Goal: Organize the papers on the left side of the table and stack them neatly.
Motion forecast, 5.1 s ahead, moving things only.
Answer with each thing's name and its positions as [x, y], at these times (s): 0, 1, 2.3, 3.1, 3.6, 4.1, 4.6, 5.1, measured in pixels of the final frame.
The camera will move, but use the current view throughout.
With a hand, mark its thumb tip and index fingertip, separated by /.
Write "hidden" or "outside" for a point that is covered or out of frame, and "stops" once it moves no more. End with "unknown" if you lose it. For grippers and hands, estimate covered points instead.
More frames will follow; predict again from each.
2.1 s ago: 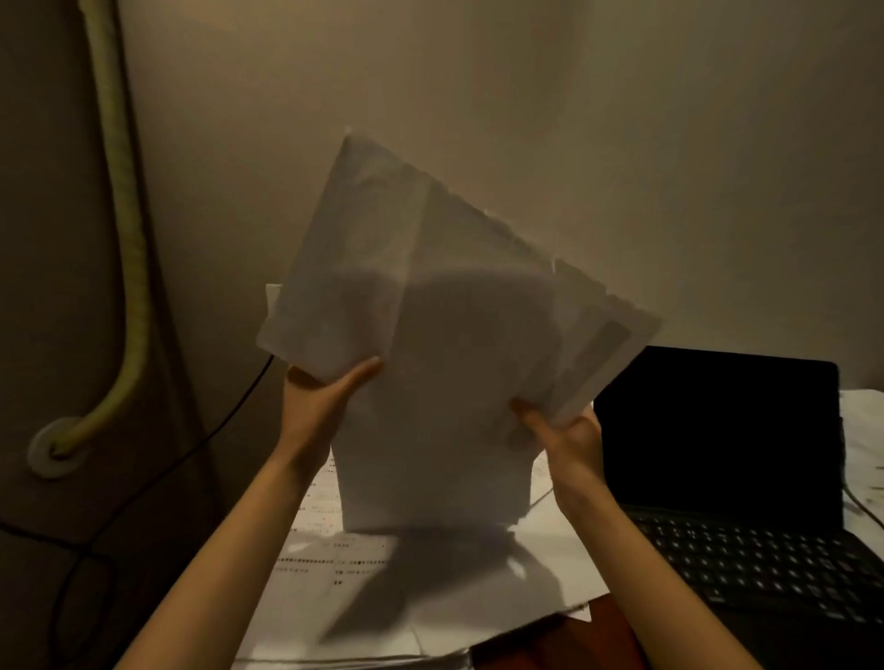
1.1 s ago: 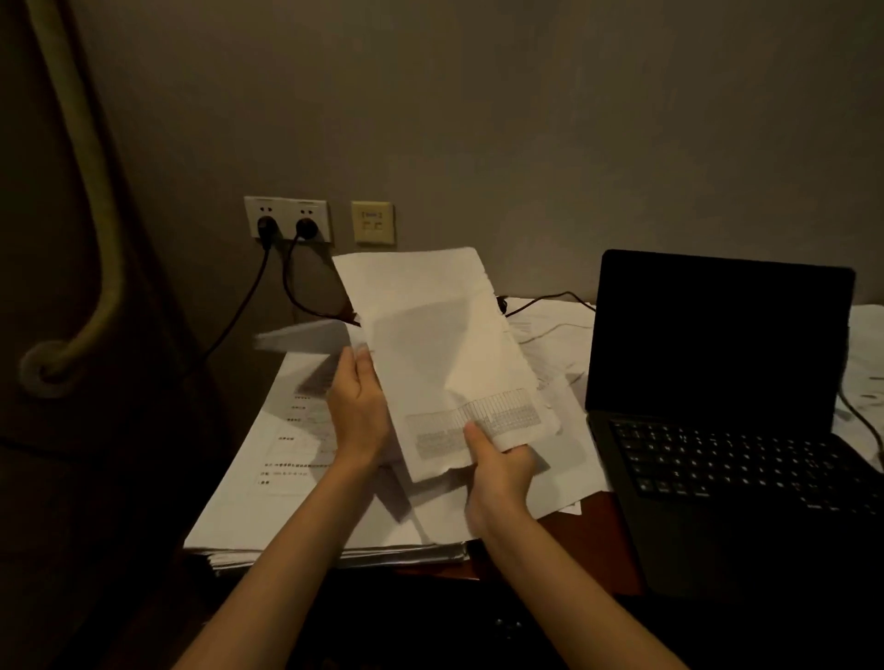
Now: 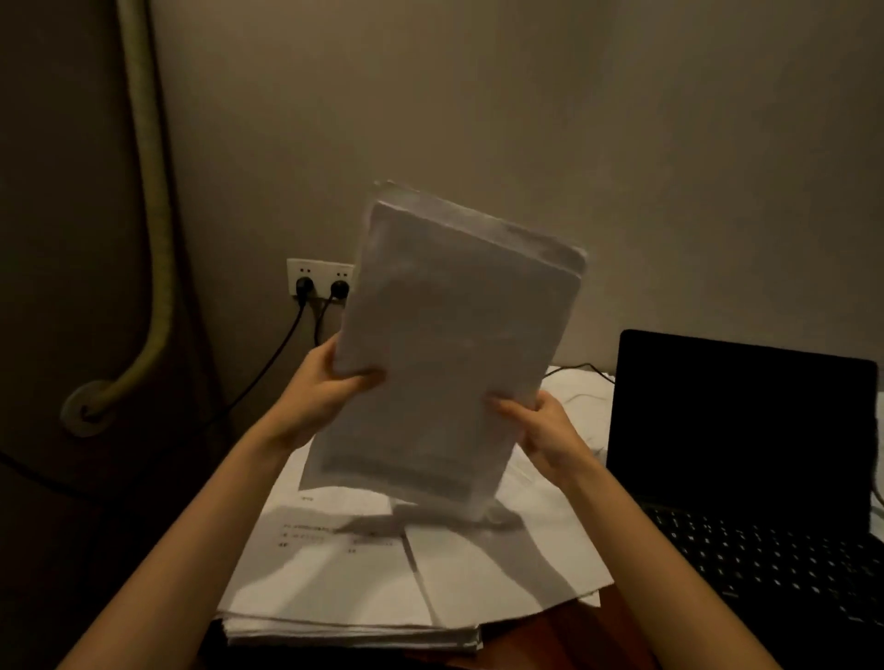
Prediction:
creased sheets with a printed table: [445, 352] [350, 407] [341, 524] [341, 524] [341, 524] hidden hidden hidden
single printed sheet with blank back: [504, 553] [504, 553] [478, 426] [491, 591] [391, 530] [345, 516] [329, 547] [343, 541]
left hand: [394, 369]/[384, 332] [306, 427]/[307, 423] [352, 434]/[325, 405] [454, 488]/[444, 423] [339, 455]/[347, 433] [307, 428]/[313, 442] [277, 488]/[255, 443] [298, 469]/[285, 431]
right hand: [488, 401]/[487, 382] [435, 412]/[423, 411] [503, 438]/[497, 438] [506, 590]/[506, 504] [487, 599]/[463, 568] [434, 463]/[427, 473] [448, 509]/[446, 462] [516, 501]/[502, 470]

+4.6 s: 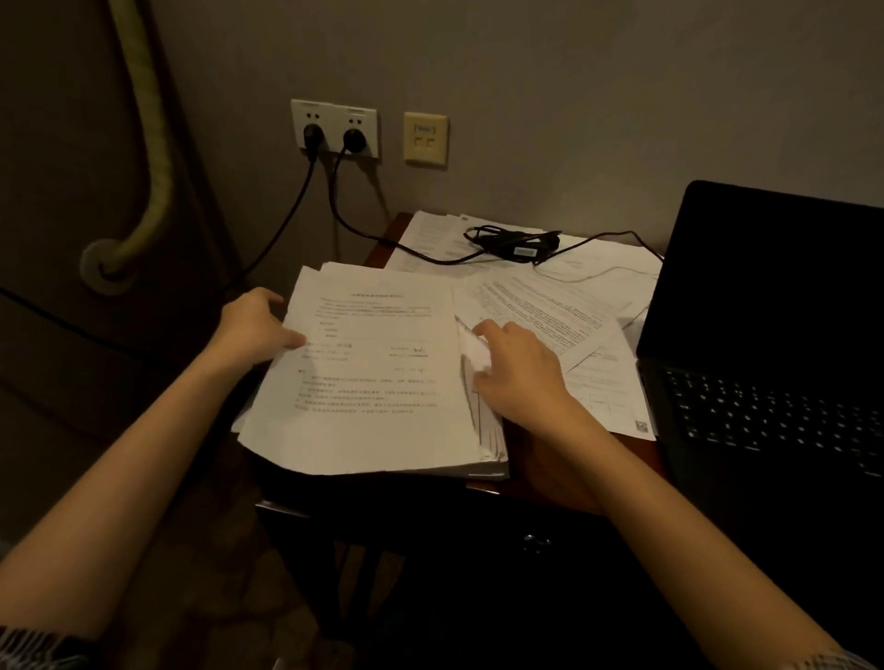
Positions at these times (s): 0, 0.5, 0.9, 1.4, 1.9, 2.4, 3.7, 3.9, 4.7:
single printed sheet with blank back: [370, 373] [388, 361] [388, 361] [388, 361] [388, 361] [388, 361] [388, 361] [388, 361] hidden
few printed sheets with QR code: [546, 325] [545, 321] [573, 255] [554, 250] [530, 229] [476, 240] [477, 172] [387, 227] [411, 363]
left hand: [305, 341]/[277, 297] [324, 323]/[307, 287] [341, 303]/[326, 261] [438, 226]/[423, 251] [417, 220]/[395, 192] [362, 214]/[358, 193] [311, 232]/[282, 223] [320, 308]/[320, 319] [363, 338]/[368, 334]
right hand: [478, 365]/[477, 321] [546, 362]/[532, 334] [612, 278]/[610, 286] [638, 264]/[628, 275] [637, 258]/[650, 244] [591, 271]/[608, 253] [562, 221]/[553, 240] [474, 293]/[463, 255] [463, 336]/[497, 307]

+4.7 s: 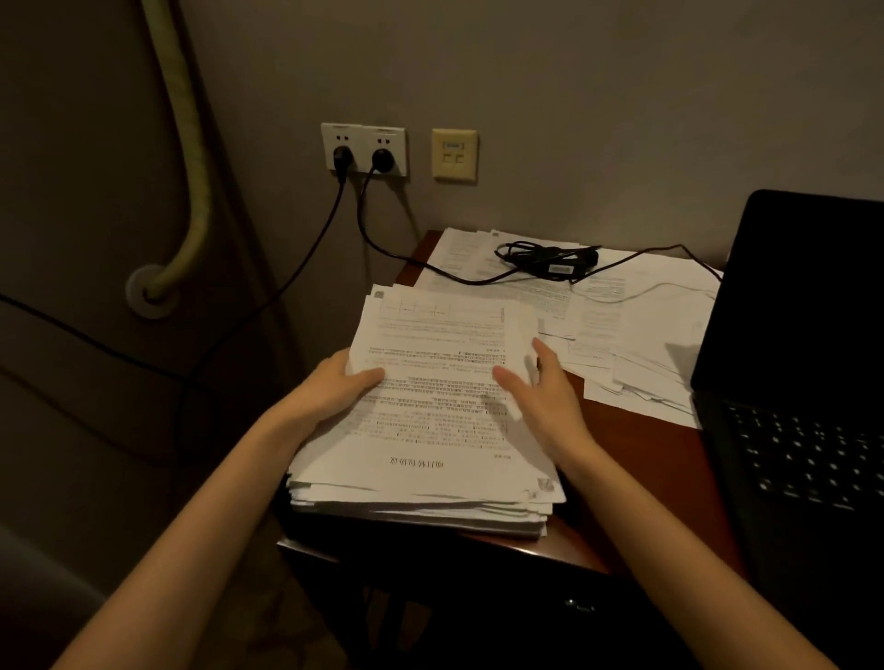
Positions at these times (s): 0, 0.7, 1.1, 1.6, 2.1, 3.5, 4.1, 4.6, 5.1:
thick stack of papers: [432, 421] [452, 408] [441, 415] [362, 416] [370, 290] [474, 263] [470, 281] [474, 237] [475, 281]
left hand: [387, 368]/[392, 364] [396, 359]/[360, 351] [383, 364]/[357, 346] [317, 387]/[317, 396] [300, 289]/[288, 257] [331, 46]/[342, 91] [325, 30]/[363, 98] [412, 262]/[404, 247] [424, 347]/[415, 329]
right hand: [493, 368]/[530, 334] [504, 388]/[519, 342] [499, 390]/[511, 342] [427, 389]/[436, 338] [455, 317]/[457, 310] [497, 299]/[509, 288] [511, 298]/[520, 286] [532, 256]/[541, 239] [513, 319]/[514, 297]

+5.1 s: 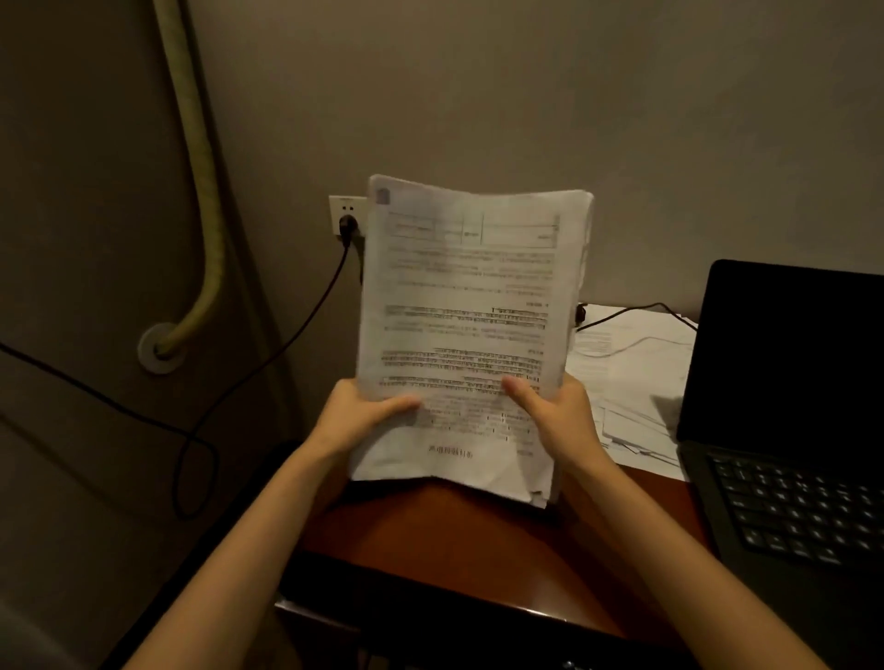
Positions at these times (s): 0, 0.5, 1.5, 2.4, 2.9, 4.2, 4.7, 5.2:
thick stack of papers: [467, 345] [407, 463] [416, 459] stops
bundle of titled contract pages: [460, 329] [460, 329] [465, 322] [474, 321] [484, 303] [530, 258] [511, 300] [478, 335]
left hand: [422, 405]/[413, 387] [356, 477]/[351, 469] [455, 331]/[468, 348] [427, 334]/[423, 319] [420, 331]/[409, 307] [470, 230]/[480, 224] [462, 301]/[458, 278] [409, 294]/[406, 282]
right hand: [502, 378]/[503, 358] [456, 476]/[450, 471] [501, 372]/[486, 346] [501, 361]/[474, 332] [534, 318]/[533, 318] [591, 235]/[603, 227] [571, 304]/[575, 284] [551, 308]/[556, 307]

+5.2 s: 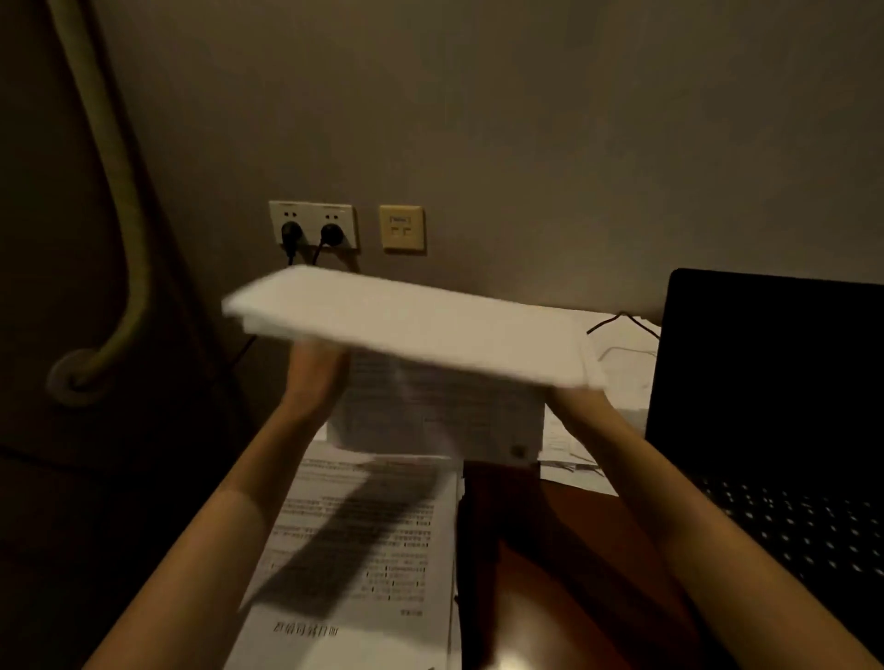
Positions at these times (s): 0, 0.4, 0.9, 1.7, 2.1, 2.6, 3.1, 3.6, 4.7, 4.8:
bundle of titled contract pages: [431, 359] [403, 322] [373, 352] [343, 519] [348, 478] stops
bundle of densely printed pages: [533, 399] [533, 399] [533, 399] [533, 399] [533, 399] [533, 399] [539, 402] [511, 389] [525, 312] [525, 300]
left hand: [349, 320]/[346, 305] [312, 346]/[324, 336] [273, 392]/[292, 394] outside/[283, 492] [277, 652]/[298, 497] [512, 440]/[514, 431] [499, 391]/[513, 388] [460, 364]/[468, 350] [468, 359]/[397, 321] [470, 359]/[396, 320]
right hand: [506, 333]/[511, 332] [467, 357]/[457, 345] [448, 385]/[433, 379] outside/[367, 504] [358, 628]/[377, 510] [589, 458]/[572, 405] [592, 485]/[588, 463] [565, 456]/[563, 450] [570, 252]/[573, 267] [574, 227]/[576, 243]

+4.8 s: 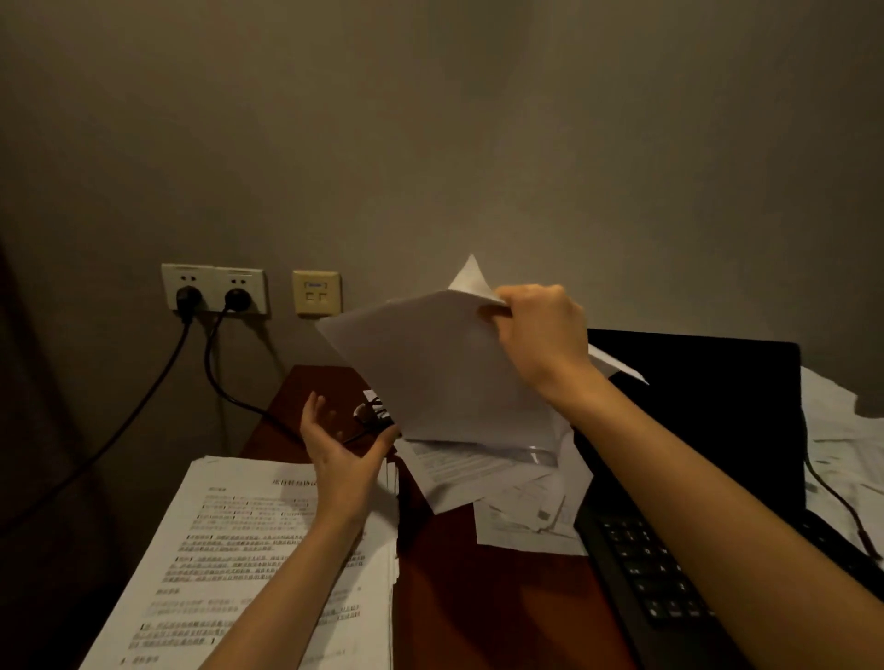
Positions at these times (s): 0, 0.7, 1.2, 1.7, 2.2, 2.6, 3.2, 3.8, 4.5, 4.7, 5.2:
bundle of densely printed pages: [449, 362] [473, 363] [427, 341] [465, 409] [476, 366] [460, 314] [288, 410] [262, 592] [263, 632] stops
left hand: [398, 425]/[316, 388] [476, 477]/[391, 372] [384, 404]/[394, 401] [394, 416]/[403, 406] [406, 411]/[401, 395] [382, 338]/[384, 342] [204, 478]/[194, 451] [182, 555]/[162, 551] [419, 507]/[373, 440] [426, 513]/[384, 432] [423, 469]/[389, 432]
right hand: [491, 294]/[493, 308] [546, 309]/[546, 303] [523, 297]/[530, 293] [535, 391]/[539, 395] [532, 411]/[554, 381] [522, 370]/[521, 354] [382, 452]/[377, 440] [345, 581]/[341, 565] [470, 537]/[467, 514] [494, 510]/[478, 485] [453, 469]/[454, 461]

